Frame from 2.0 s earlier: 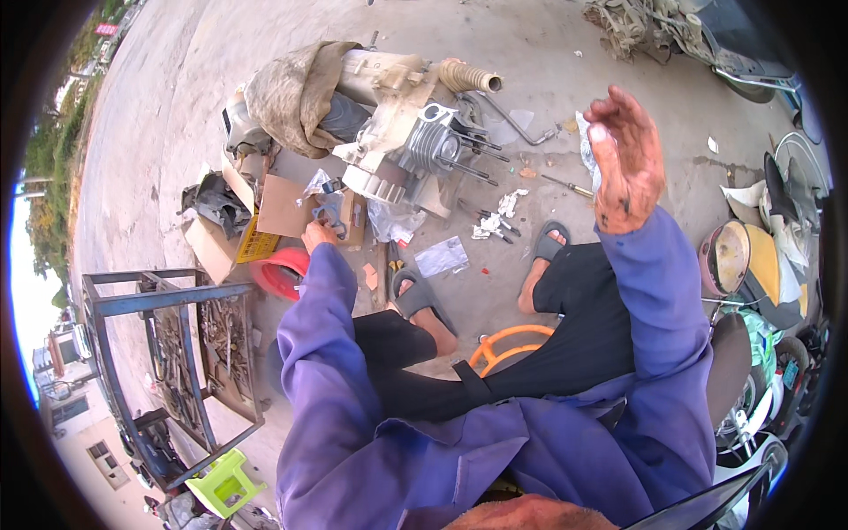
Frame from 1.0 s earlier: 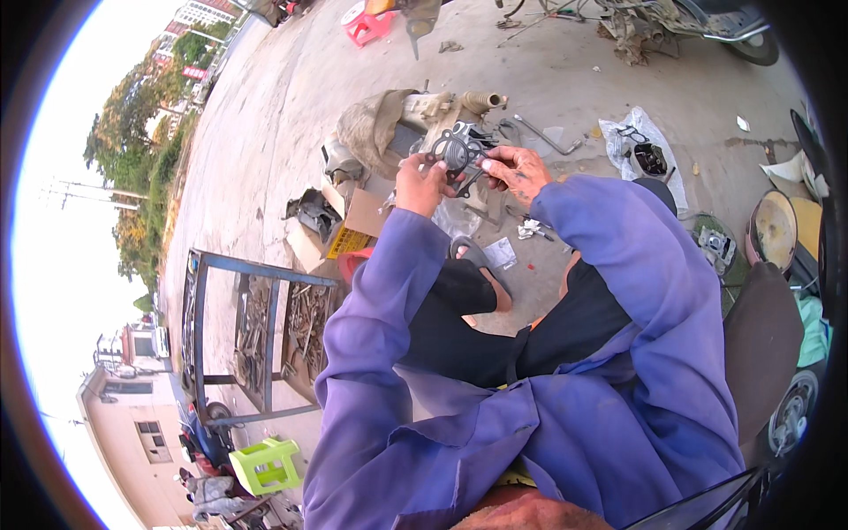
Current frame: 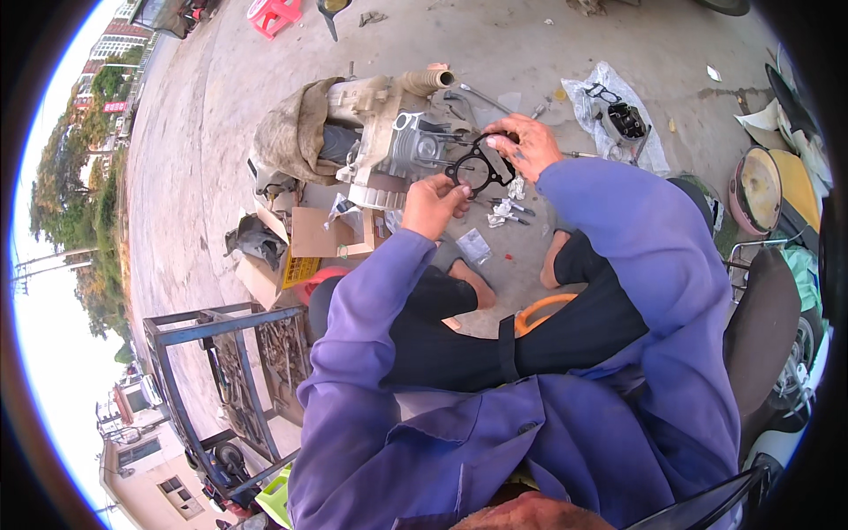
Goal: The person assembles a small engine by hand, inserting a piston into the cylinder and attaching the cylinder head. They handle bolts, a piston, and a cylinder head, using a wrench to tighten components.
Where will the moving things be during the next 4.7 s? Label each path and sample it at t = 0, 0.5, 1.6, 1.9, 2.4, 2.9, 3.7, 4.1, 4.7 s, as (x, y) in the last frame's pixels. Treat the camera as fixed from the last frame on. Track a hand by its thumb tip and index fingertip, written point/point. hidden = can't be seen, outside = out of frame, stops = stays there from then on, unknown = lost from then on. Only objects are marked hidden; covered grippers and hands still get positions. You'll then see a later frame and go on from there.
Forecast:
black cylinder head gasket: (480, 166) (468, 149) (465, 146) (460, 145) (454, 145) (444, 146) (434, 148) stops
left hand: (466, 186)/(467, 192) (461, 173)/(465, 179) (460, 169)/(455, 184) (453, 167)/(451, 181) (451, 169)/(449, 182) (441, 168)/(445, 179) (432, 167)/(433, 179) (413, 143)/(394, 150) (431, 122)/(429, 124)
right hand: (491, 141)/(488, 134) (472, 121)/(461, 115) (470, 122)/(457, 109) (480, 135)/(472, 120) (465, 134)/(462, 125) (456, 134)/(452, 126) (457, 152)/(449, 137) (461, 150)/(456, 147) (467, 144)/(457, 141)

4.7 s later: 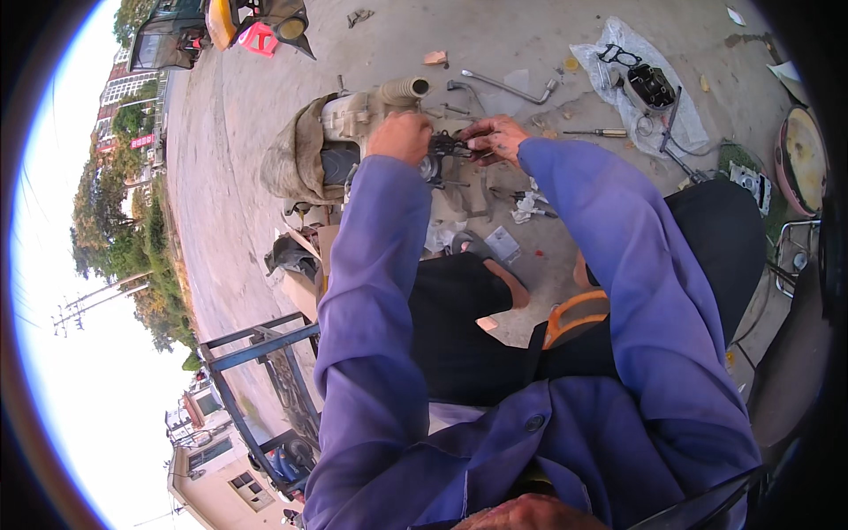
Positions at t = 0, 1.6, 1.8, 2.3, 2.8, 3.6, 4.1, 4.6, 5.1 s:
black cylinder head gasket: (439, 152) (440, 152) (439, 151) (439, 152) (438, 153) (430, 156) (433, 160) (428, 154) (422, 156)
left hand: (425, 129)/(426, 130) (432, 133)/(437, 133) (432, 134)/(438, 133) (431, 132)/(438, 129) (435, 132)/(441, 126) (418, 137)/(430, 124) (423, 150)/(437, 131) (432, 160)/(420, 120) (404, 185)/(378, 148)
right hand: (473, 143)/(462, 139) (466, 137)/(460, 133) (460, 133)/(455, 131) (457, 139)/(451, 130) (463, 150)/(451, 130) (469, 139)/(470, 129) (462, 132)/(457, 117) (489, 144)/(479, 133) (460, 144)/(464, 135)

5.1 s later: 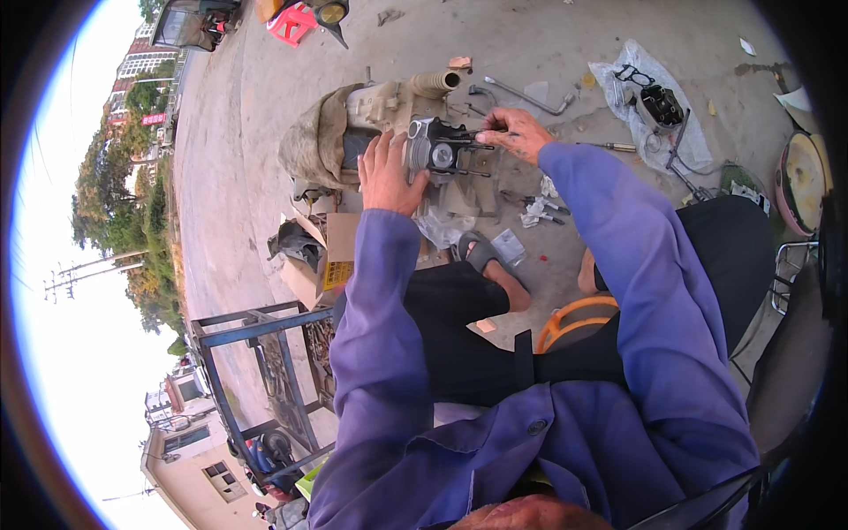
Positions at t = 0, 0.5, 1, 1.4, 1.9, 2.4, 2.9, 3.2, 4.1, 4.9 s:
metal camshaft holder with rocker arms: (661, 105) (661, 105) (661, 105) (661, 105) (661, 105) (661, 105) (661, 105) (667, 105) (667, 105) (677, 115)
left hand: (425, 174)/(404, 136) (455, 196)/(408, 155) (457, 179)/(421, 148) (450, 177)/(418, 151) (461, 198)/(428, 175) (545, 197)/(554, 188) (552, 205)/(552, 189) (570, 210)/(571, 194) (587, 205)/(588, 190) (596, 204)/(595, 190)
right hand: (481, 141)/(485, 134) (489, 147)/(492, 137) (486, 140)/(485, 134) (493, 143)/(491, 136) (501, 140)/(500, 123) outside (679, 97)/(695, 89) (665, 122)/(683, 110) (667, 118)/(683, 114) (691, 122)/(696, 122)

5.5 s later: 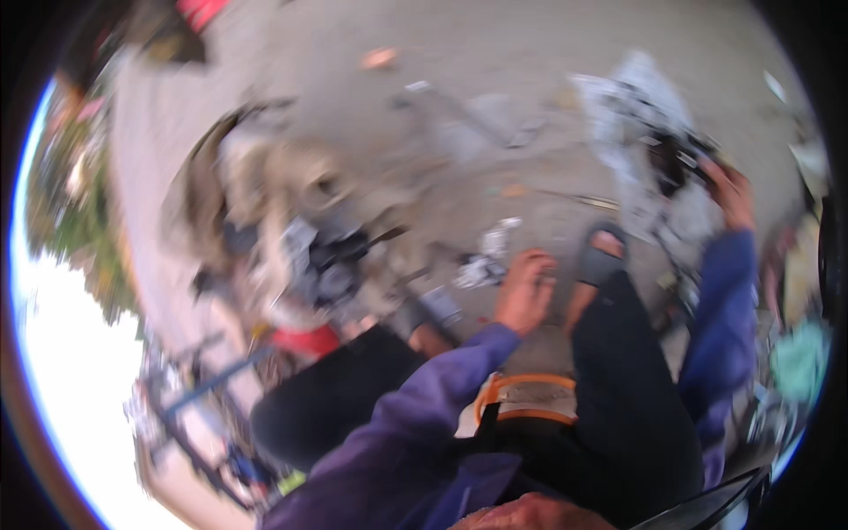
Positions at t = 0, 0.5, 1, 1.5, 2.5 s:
metal camshaft holder with rocker arms: (693, 156) (683, 115) (658, 98) stops
right hand: (704, 160)/(703, 168) (688, 116)/(687, 128) (656, 119)/(660, 101) (676, 143)/(678, 137) (679, 164)/(681, 154)

